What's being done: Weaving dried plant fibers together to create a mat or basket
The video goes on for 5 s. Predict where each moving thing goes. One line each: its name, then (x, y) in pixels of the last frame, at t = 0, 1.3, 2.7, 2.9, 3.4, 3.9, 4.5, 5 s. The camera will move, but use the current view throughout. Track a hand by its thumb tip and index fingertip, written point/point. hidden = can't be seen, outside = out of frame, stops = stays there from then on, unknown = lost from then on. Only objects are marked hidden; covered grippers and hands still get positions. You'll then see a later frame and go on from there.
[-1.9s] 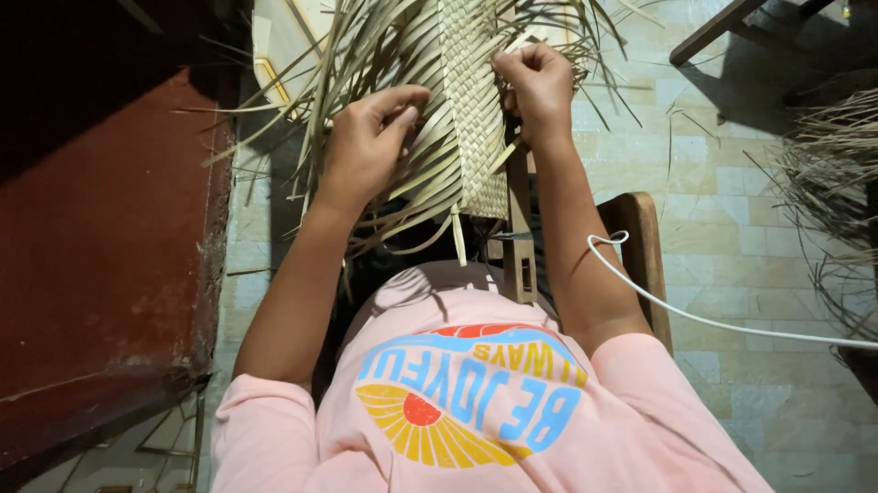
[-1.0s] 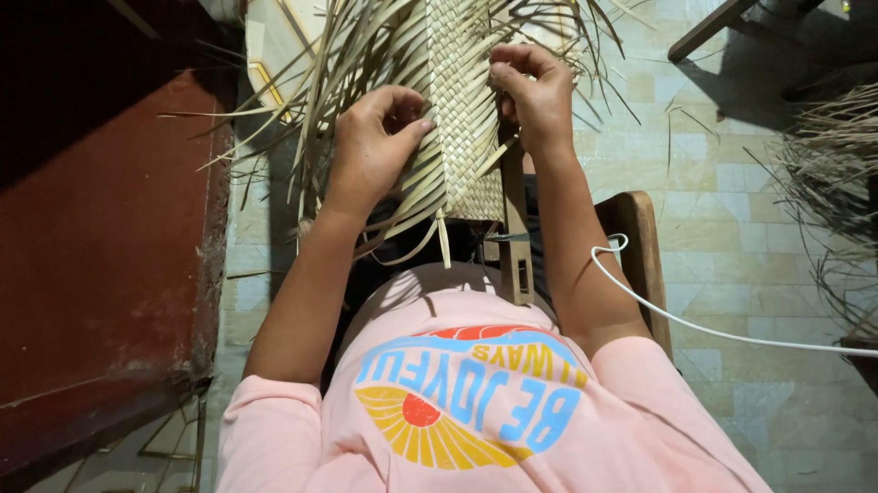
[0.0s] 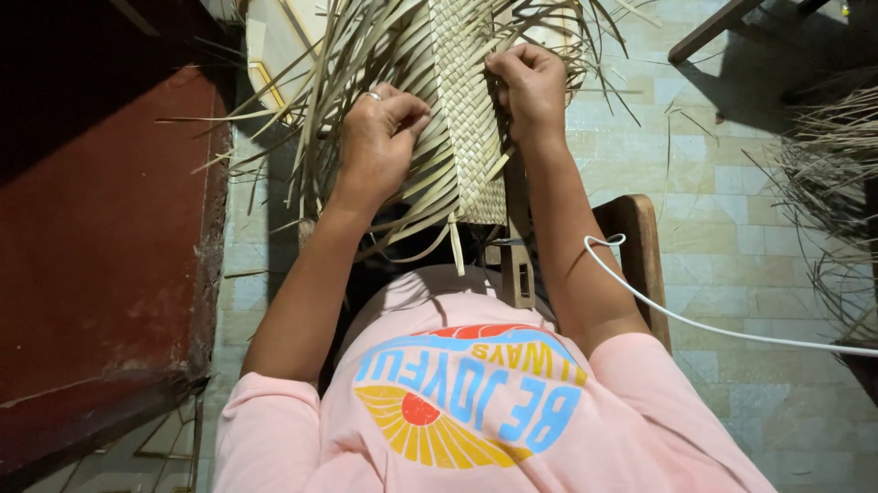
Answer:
left hand: (429, 124)/(428, 115) (422, 115)/(419, 117) (424, 103)/(423, 104) (414, 92)/(423, 90) (422, 90)/(419, 83) (416, 99)/(417, 91) (420, 74)/(420, 66) (414, 74)/(417, 71)
right hand: (488, 59)/(497, 72) (482, 48)/(489, 60) (486, 41)/(495, 50) (486, 38)/(501, 50) (484, 42)/(487, 19) (477, 32)/(483, 41) (477, 28)/(485, 25) (483, 16)/(494, 22)

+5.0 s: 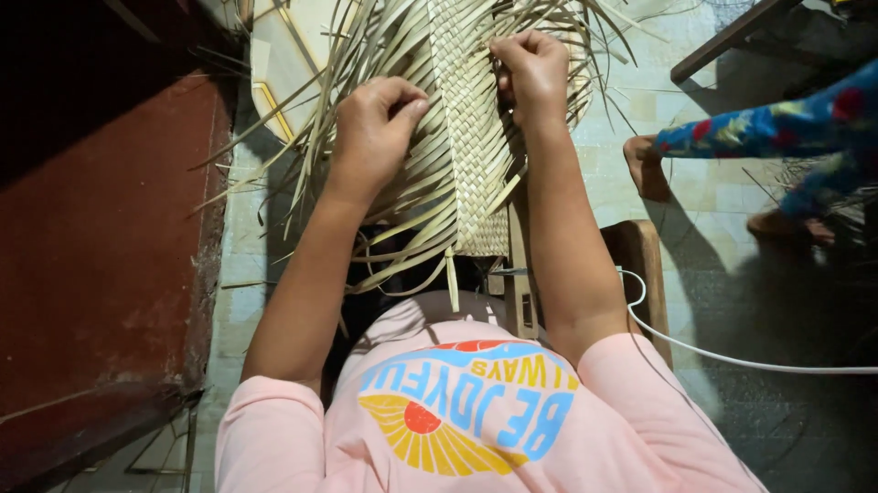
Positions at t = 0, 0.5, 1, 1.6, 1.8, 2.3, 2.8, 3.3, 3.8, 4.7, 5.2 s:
left hand: (422, 106)/(425, 103) (421, 95)/(427, 94) (416, 95)/(422, 95) (405, 85)/(414, 70) (414, 84)/(418, 76) (423, 79)/(429, 77) (415, 82)/(420, 85) (421, 72)/(425, 64) (417, 73)/(422, 73) (425, 69)/(427, 57) (414, 56)/(418, 49)
right hand: (491, 45)/(503, 52) (492, 46)/(533, 39) (468, 53)/(474, 58) (475, 42)/(502, 32) (470, 42)/(483, 41) (486, 23)/(484, 14) (500, 16)/(499, 27) (499, 39)/(495, 17) (490, 9)/(493, 12) outside (500, 15)/(506, 18)

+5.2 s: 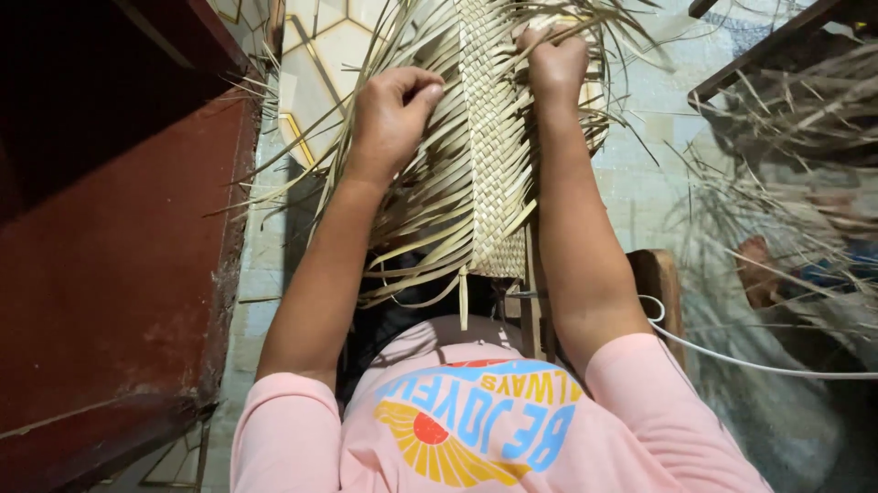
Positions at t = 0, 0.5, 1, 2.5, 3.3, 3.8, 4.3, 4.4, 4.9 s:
woven palm fiber strip with loose strands: (490, 116) (491, 112) (490, 108) (513, 124) (466, 169) (457, 161) (480, 149) (482, 144) (462, 151)
left hand: (436, 90)/(440, 82) (452, 77)/(454, 70) (446, 84)/(454, 73) (478, 81)/(482, 89) (439, 182)/(442, 189) (422, 182)/(421, 162) (468, 151)/(469, 148) (469, 153)/(466, 155) (436, 167)/(440, 174)
right hand: (519, 48)/(525, 51) outside (514, 12)/(500, 23) (506, 35)/(511, 36) (480, 100)/(490, 107) (488, 104)/(490, 96) (502, 98)/(492, 87) (506, 103)/(496, 96) (471, 98)/(481, 103)

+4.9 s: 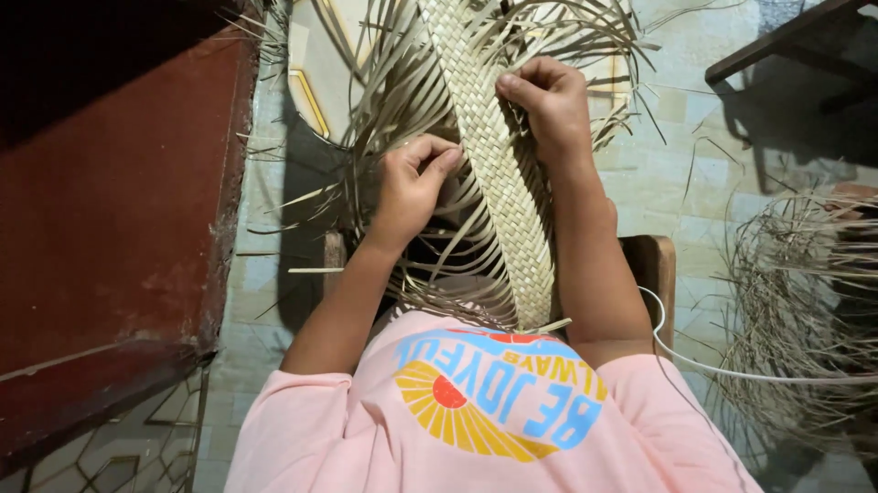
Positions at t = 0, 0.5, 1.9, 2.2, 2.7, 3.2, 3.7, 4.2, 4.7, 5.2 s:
woven palm fiber strip with loose strands: (484, 137) (502, 135) (497, 122) (482, 123) (481, 127) (492, 128) (486, 126) (482, 125) stops
left hand: (457, 153)/(461, 160) (450, 155)/(459, 150) (454, 140)/(460, 120) (448, 126)/(444, 121) (442, 133)/(438, 146) (447, 125)/(448, 109) (450, 128)/(450, 118) (448, 133)/(448, 127) (436, 121)/(432, 94) (434, 123)/(433, 133)
right hand: (497, 81)/(507, 87) (516, 63)/(523, 75) (504, 52)/(515, 63) (490, 65)/(500, 61) (482, 55)/(489, 60) (506, 48)/(522, 68) (498, 53)/(491, 40) (484, 37)/(497, 48) (480, 45)/(489, 44) (471, 34)/(479, 39)

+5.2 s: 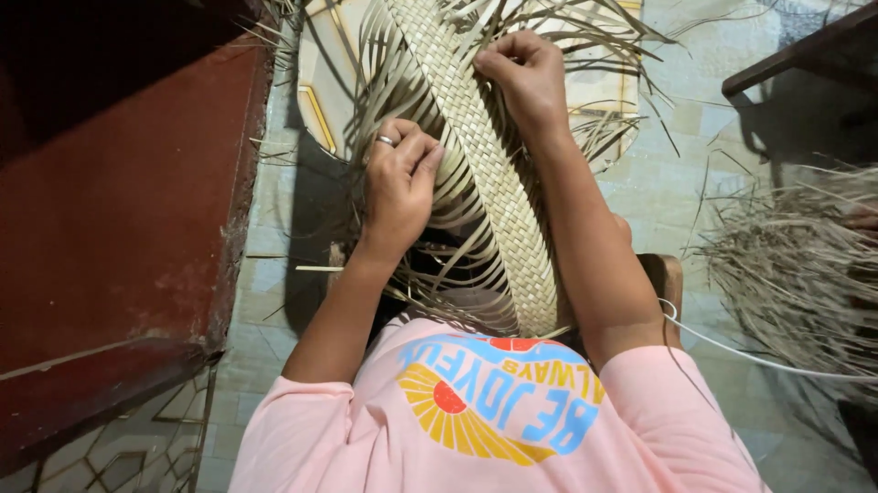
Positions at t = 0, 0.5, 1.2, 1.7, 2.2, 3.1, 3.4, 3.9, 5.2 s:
woven palm fiber strip with loose strands: (481, 148) (476, 144) (473, 148) (473, 141) (472, 138) (476, 135) (480, 135) (474, 131) (484, 133)
left hand: (437, 148)/(436, 159) (421, 135)/(422, 117) (428, 143)/(432, 137) (432, 142)/(433, 132) (420, 148)/(422, 154) (419, 137)/(424, 135) (415, 121)/(408, 99) (417, 115)/(416, 103) (410, 135)/(411, 110)
right hand: (477, 60)/(485, 64) (489, 60)/(495, 62) (491, 46)/(480, 41) (457, 58)/(465, 60) (460, 47)/(469, 54) (465, 39)/(470, 42) (476, 37)/(491, 20) (476, 44)/(466, 42) (476, 31)/(480, 34)

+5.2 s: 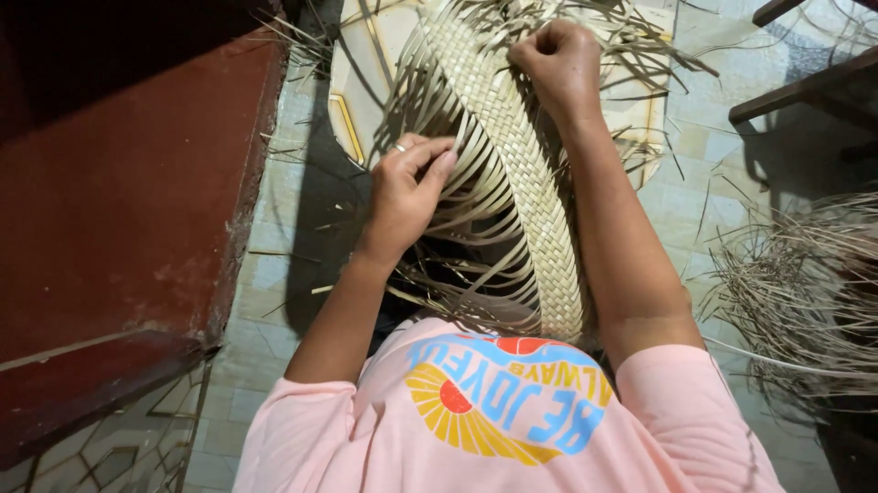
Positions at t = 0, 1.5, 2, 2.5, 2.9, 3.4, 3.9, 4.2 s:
woven palm fiber strip with loose strands: (520, 156) (502, 158) (499, 158) (501, 158) (505, 155) (503, 157) stops
left hand: (451, 156)/(453, 130) (444, 143)/(435, 125) (441, 145)/(442, 146) (432, 127)/(433, 118) (443, 126)/(442, 121) (438, 132)/(440, 132) (430, 125)/(430, 121) (428, 129)/(430, 123)
right hand: (516, 52)/(521, 56) (468, 61)/(477, 68) (469, 56)/(481, 68) (488, 54)/(500, 51) (472, 50)/(480, 53) (473, 48)/(484, 48) (455, 41)/(462, 51) (464, 32)/(468, 45)

